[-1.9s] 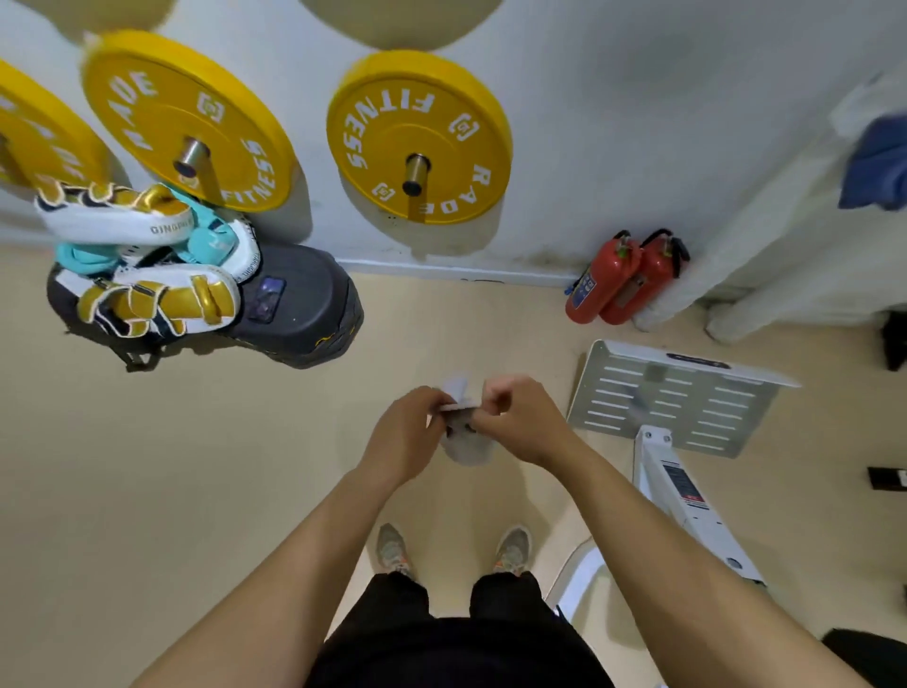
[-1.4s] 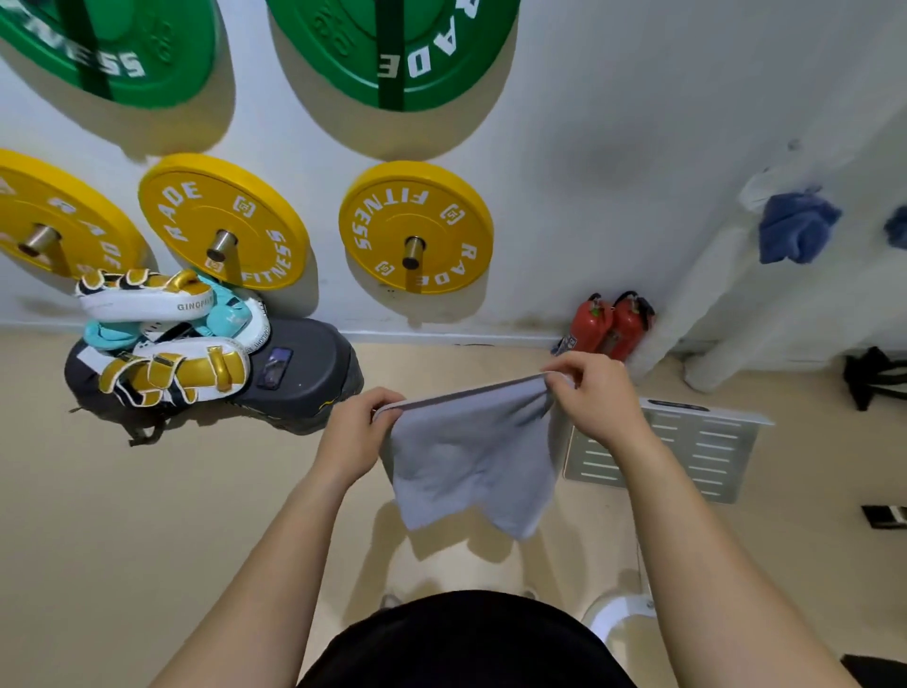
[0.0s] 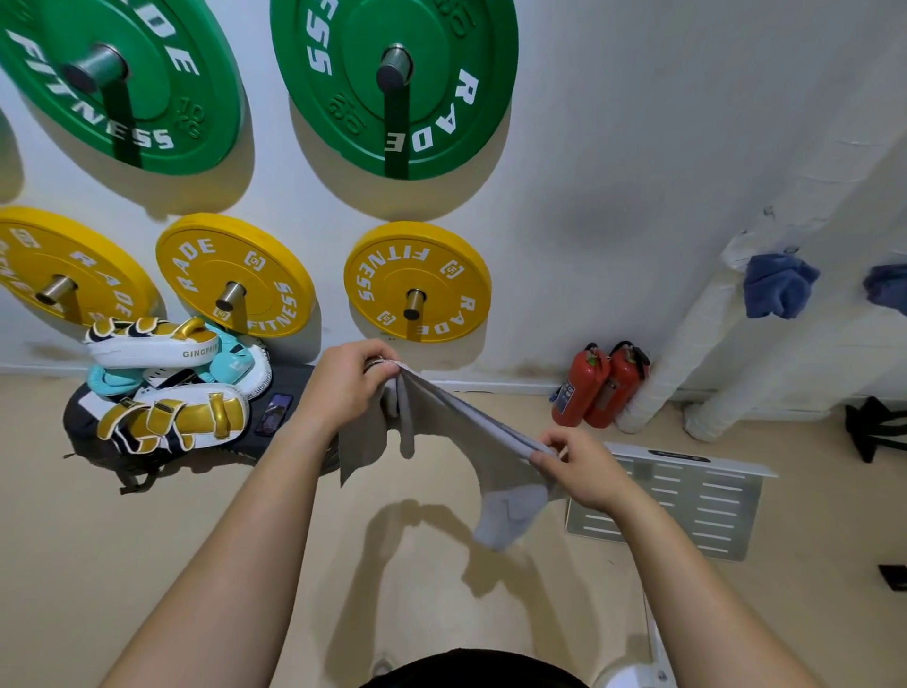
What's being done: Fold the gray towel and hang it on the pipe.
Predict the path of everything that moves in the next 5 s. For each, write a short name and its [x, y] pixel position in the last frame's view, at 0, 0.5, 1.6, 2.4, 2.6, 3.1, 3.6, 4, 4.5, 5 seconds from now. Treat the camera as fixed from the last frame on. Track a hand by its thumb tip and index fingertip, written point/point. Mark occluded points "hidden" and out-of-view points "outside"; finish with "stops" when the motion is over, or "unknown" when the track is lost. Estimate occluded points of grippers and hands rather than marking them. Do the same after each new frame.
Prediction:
gray towel: [456, 433] [453, 433] [460, 499] [484, 515] [471, 498] [437, 481] [417, 469] [414, 451] [453, 424] [471, 432]
left hand: [394, 363]/[399, 370] [370, 355]/[374, 357] [465, 459]/[469, 453] [471, 460]/[481, 454] [451, 446]/[463, 449] [404, 412]/[415, 414] [339, 386]/[349, 385] [347, 362]/[355, 361] [356, 361]/[363, 362] [425, 397]/[430, 397]
right hand: [533, 456]/[540, 465] [581, 444]/[588, 464] [481, 477]/[482, 477] [478, 458]/[503, 486] [477, 456]/[476, 468] [468, 477]/[483, 477] [503, 502]/[491, 491] [509, 497]/[496, 504] [544, 426]/[540, 423] [508, 412]/[513, 427]

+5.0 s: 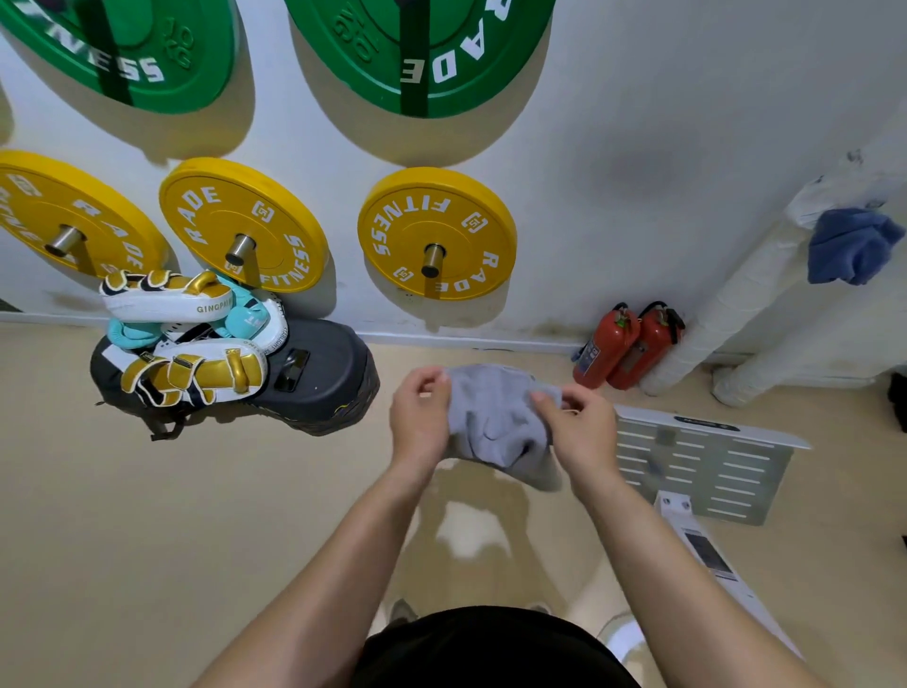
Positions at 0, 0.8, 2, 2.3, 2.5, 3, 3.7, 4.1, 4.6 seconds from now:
gray towel: [496, 417] [488, 453] [457, 450] [485, 402] [512, 384] [486, 409] [483, 456] [480, 458] [490, 429]
left hand: [446, 378]/[451, 377] [482, 434]/[499, 423] [465, 416]/[451, 375] [461, 448]/[459, 423] [458, 458]/[460, 452] [367, 389]/[373, 410] [472, 418]/[475, 432] [472, 418]/[484, 430] [467, 408]/[472, 423]
right hand: [537, 396]/[543, 413] [500, 428]/[488, 413] [476, 411]/[483, 405] [459, 338]/[477, 350] [526, 257]/[542, 279] [599, 368]/[596, 385] [497, 434]/[496, 426] [485, 438]/[481, 418] [515, 448]/[521, 404]

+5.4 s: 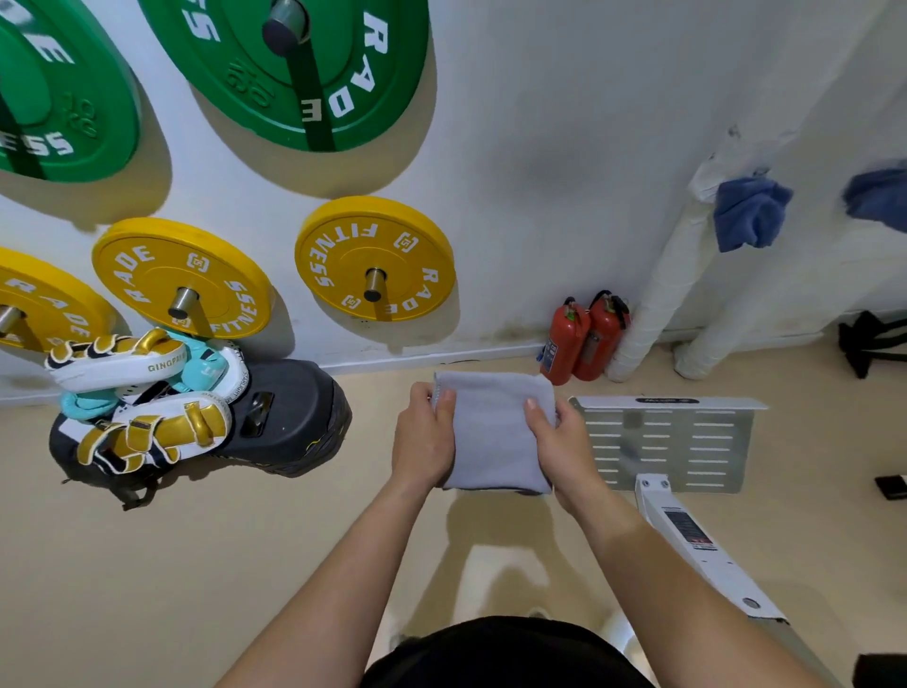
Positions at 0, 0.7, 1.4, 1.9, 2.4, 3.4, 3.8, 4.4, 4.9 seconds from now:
gray towel: [493, 431] [722, 151] outside outside outside outside outside outside outside
left hand: [442, 388]/[439, 404] [687, 88]/[675, 107] outside unknown
right hand: [525, 400]/[522, 405] [762, 120]/[775, 120] outside unknown

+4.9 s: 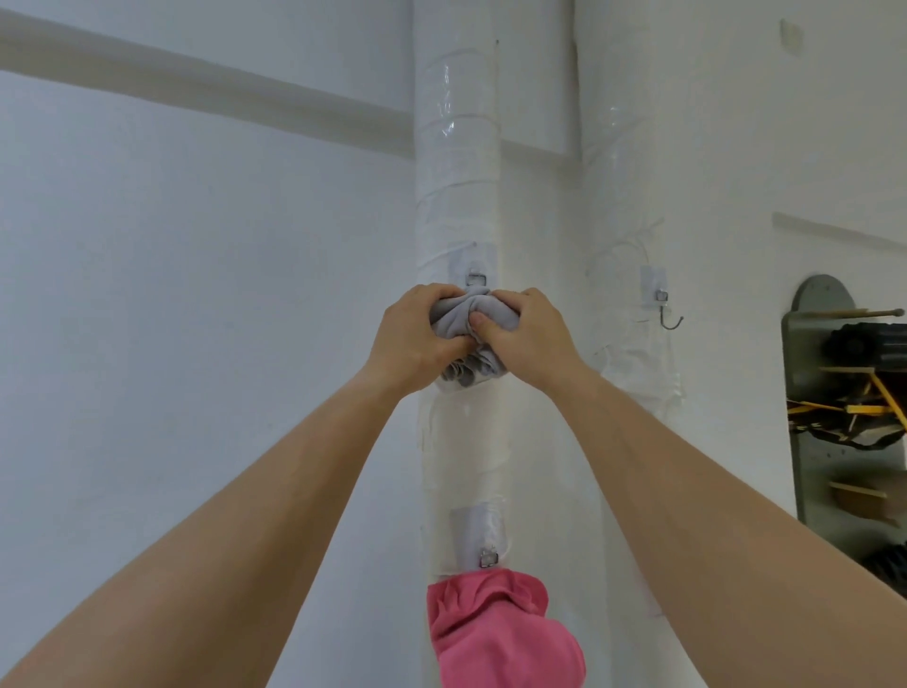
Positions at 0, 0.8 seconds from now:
left hand: [471, 339]/[464, 298] [466, 305]/[466, 290]

